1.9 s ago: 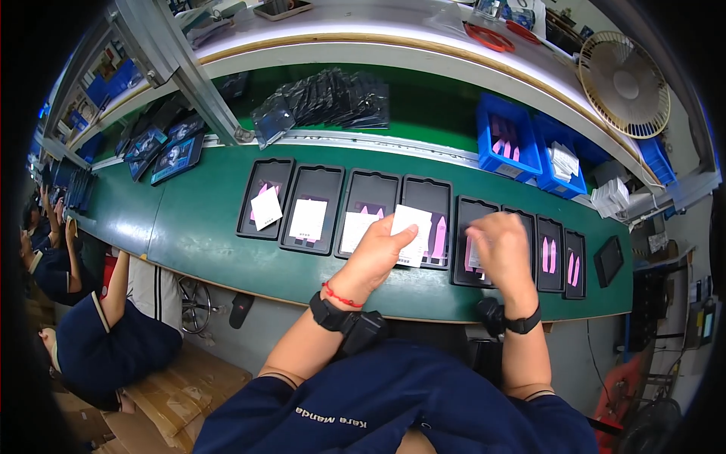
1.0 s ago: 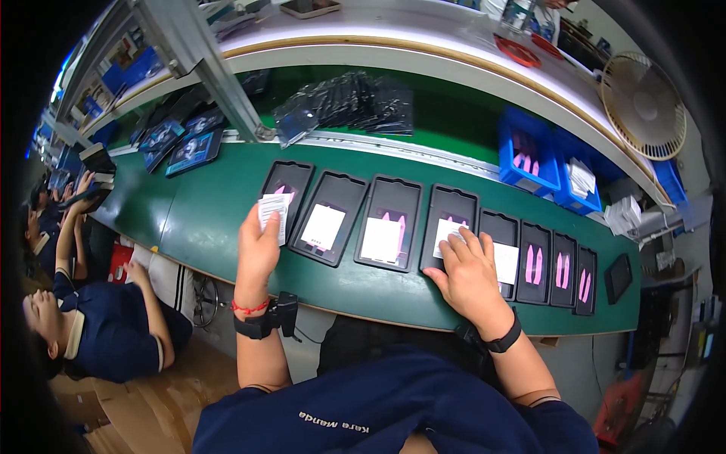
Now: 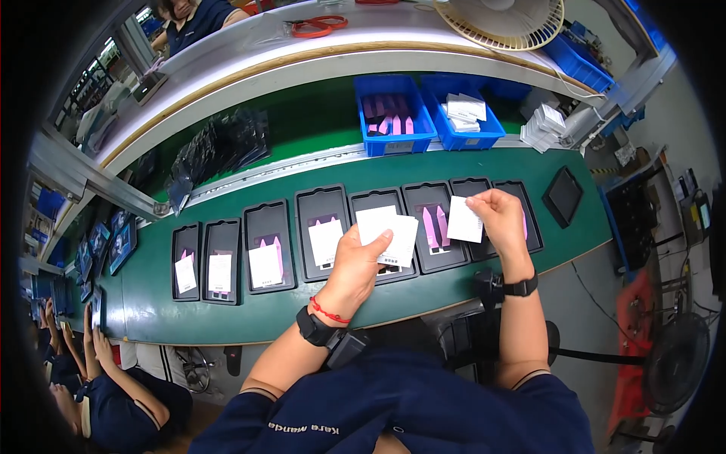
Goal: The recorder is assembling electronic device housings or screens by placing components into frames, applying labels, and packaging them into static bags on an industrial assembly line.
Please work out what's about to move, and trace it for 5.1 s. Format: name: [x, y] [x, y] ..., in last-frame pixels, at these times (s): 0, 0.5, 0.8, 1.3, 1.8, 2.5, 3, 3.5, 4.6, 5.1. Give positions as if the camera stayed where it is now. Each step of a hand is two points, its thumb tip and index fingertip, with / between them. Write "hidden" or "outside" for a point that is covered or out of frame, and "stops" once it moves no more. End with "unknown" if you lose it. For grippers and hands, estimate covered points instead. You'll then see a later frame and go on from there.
stack of white cards: [388, 236] [418, 220] [431, 222] [422, 216] [391, 143] [463, 111] stops
white card: [465, 219] hidden hidden hidden [405, 231] stops
white card: hidden [436, 229] [457, 220] [461, 227] stops
white card: hidden hidden hidden [494, 221] [514, 236] [492, 238] [463, 243] stops
silver anti-static bag: hidden hidden hidden hidden hidden hidden [170, 187] [136, 227] [134, 280] [134, 280]
silver anti-static bag: hidden hidden hidden hidden hidden hidden hidden [188, 169] [192, 273] [180, 274]
left hand: [391, 231]/[390, 218] [429, 221]/[428, 212] [431, 220]/[438, 216] [417, 214]/[422, 209] [387, 138]/[366, 122] [459, 127]/[440, 104] [195, 198]/[189, 168] [156, 242]/[162, 223] [185, 229]/[186, 201] [191, 187]/[195, 166]
right hand: [467, 202]/[466, 203] [449, 226]/[450, 233] [476, 220]/[472, 220] [497, 209]/[501, 212] [519, 223]/[532, 213] [497, 224]/[511, 216] [420, 196]/[428, 171] [207, 184]/[196, 166] [219, 299]/[202, 278] [213, 155]/[217, 149]

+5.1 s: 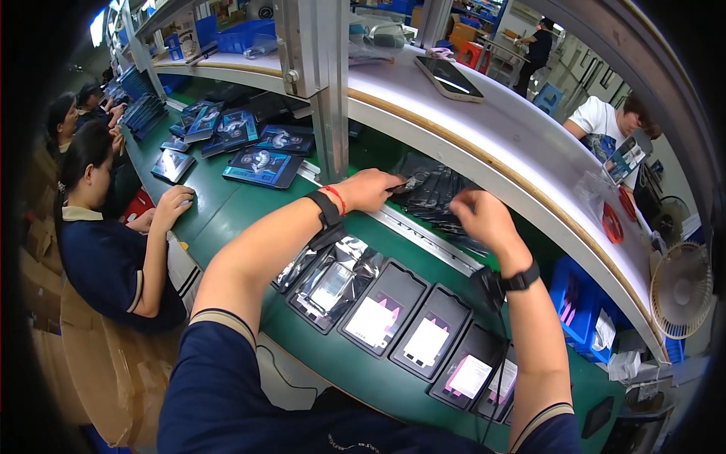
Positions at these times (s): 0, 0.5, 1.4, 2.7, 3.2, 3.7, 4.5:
black plastic tray: [468, 365] [468, 365] [468, 365] [463, 359] [399, 312] stops
black plastic tray: [499, 384] hidden hidden [505, 384] [449, 342] [437, 343] [437, 343]
silver anti-static bag: [417, 184] [385, 307] [313, 241] stops
silver anti-static bag: hidden [415, 183] [430, 331] [356, 279] stops
silver anti-static bag: hidden hidden [420, 187] [459, 346] [399, 302] [400, 311] [400, 311]
silver anti-static bag: hidden hidden hidden [508, 376] [452, 335] [438, 340] [438, 340]
silver anti-static bag: hidden hidden hidden hidden hidden [461, 212] [437, 202]
left hand: [386, 196]/[403, 181] [369, 348]/[386, 321] [402, 202]/[420, 173] [461, 406]/[473, 368] [405, 373]/[413, 320] [410, 209]/[425, 179] [405, 189]/[422, 176]
right hand: [452, 211]/[455, 205] [402, 211]/[392, 181] [427, 355]/[433, 325] [488, 410]/[505, 384] [422, 382]/[443, 349] [459, 229]/[470, 217] [444, 201]/[443, 184]

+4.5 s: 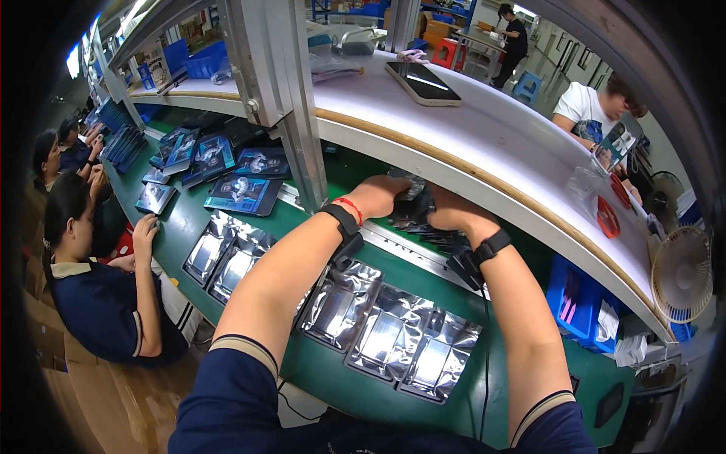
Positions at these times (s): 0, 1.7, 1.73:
silver anti-static bag: [405, 188] [488, 360] [485, 360]
silver anti-static bag: [427, 211] [519, 374] [515, 374]
left hand: [392, 200]/[409, 185] [488, 414]/[501, 366] [490, 409]/[504, 364]
right hand: [434, 210]/[431, 192] [482, 415]/[512, 379] [477, 415]/[508, 378]

